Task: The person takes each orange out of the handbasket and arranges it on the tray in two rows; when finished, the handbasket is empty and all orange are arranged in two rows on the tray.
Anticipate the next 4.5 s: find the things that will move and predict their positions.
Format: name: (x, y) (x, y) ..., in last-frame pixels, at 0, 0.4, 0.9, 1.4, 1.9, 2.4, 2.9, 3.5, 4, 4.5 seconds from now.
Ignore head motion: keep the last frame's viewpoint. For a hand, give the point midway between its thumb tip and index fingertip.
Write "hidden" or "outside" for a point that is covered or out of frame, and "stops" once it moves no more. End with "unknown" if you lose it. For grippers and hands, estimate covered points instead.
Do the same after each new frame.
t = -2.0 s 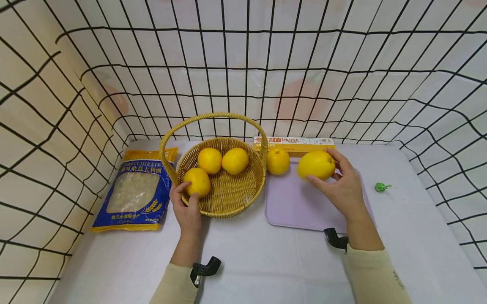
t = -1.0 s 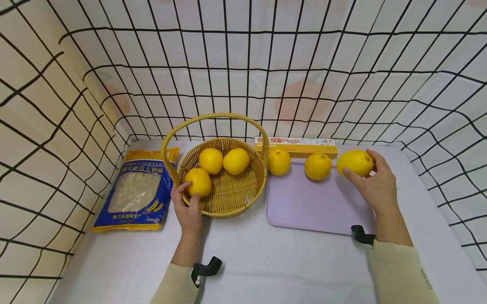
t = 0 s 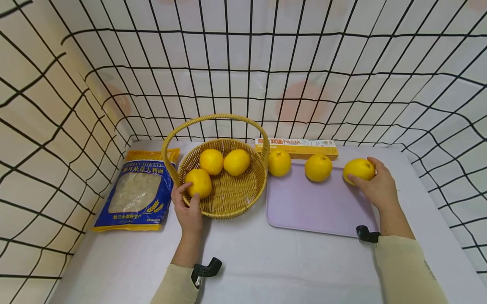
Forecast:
right hand: (363, 166) (362, 165) (363, 165) (362, 167) (362, 166) (368, 162) (362, 158) (326, 171) (304, 178) (280, 186)

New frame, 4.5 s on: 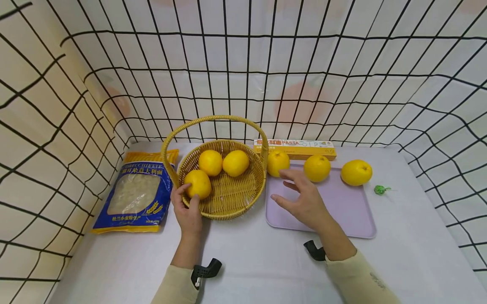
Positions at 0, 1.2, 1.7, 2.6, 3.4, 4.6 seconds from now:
right hand: (279, 186) (231, 189) (216, 185) (205, 183) stops

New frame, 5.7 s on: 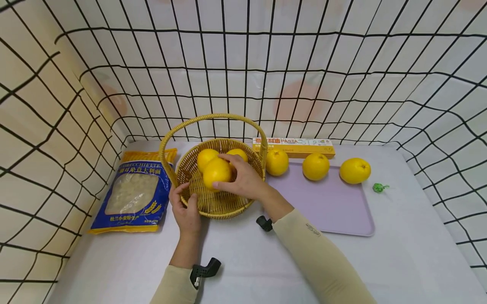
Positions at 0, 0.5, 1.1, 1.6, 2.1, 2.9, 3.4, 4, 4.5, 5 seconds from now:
orange: (217, 174) (229, 173) (241, 173) (252, 177) (264, 176) (279, 185) (284, 192) (283, 203) (279, 208) (279, 209)
right hand: (220, 170) (231, 171) (243, 171) (254, 176) (269, 176) (281, 182) (287, 185) (284, 200) (279, 206) (279, 206)

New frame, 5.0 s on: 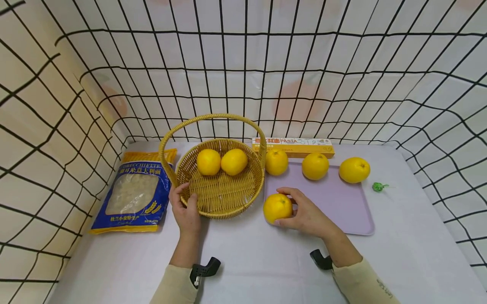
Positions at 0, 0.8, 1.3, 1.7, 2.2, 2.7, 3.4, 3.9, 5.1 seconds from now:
right hand: (279, 205) (280, 190) (248, 188) (227, 185) (225, 176) (227, 162) (231, 157) stops

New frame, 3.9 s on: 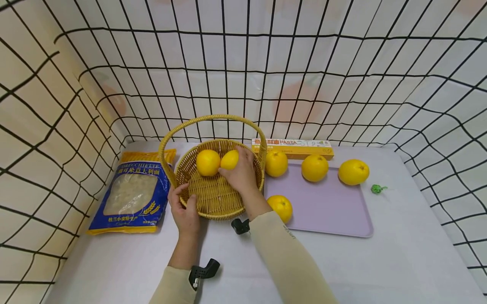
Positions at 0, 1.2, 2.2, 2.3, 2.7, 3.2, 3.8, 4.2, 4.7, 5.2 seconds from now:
orange: (231, 162) (230, 163) (227, 156) (226, 157) (229, 161) (245, 163) (270, 165) (285, 168) (299, 169) (310, 174)
right hand: (231, 157) (231, 159) (227, 151) (227, 151) (231, 155) (244, 160) (270, 164) (287, 164) (303, 162) (312, 165)

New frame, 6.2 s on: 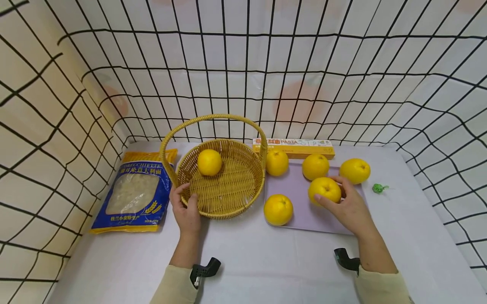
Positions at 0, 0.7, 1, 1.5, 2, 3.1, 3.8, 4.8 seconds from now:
orange: (324, 193) (325, 209) (326, 212) stops
right hand: (325, 185) (325, 201) (325, 203) (325, 206) (324, 207) (325, 194) (285, 197) (227, 190)

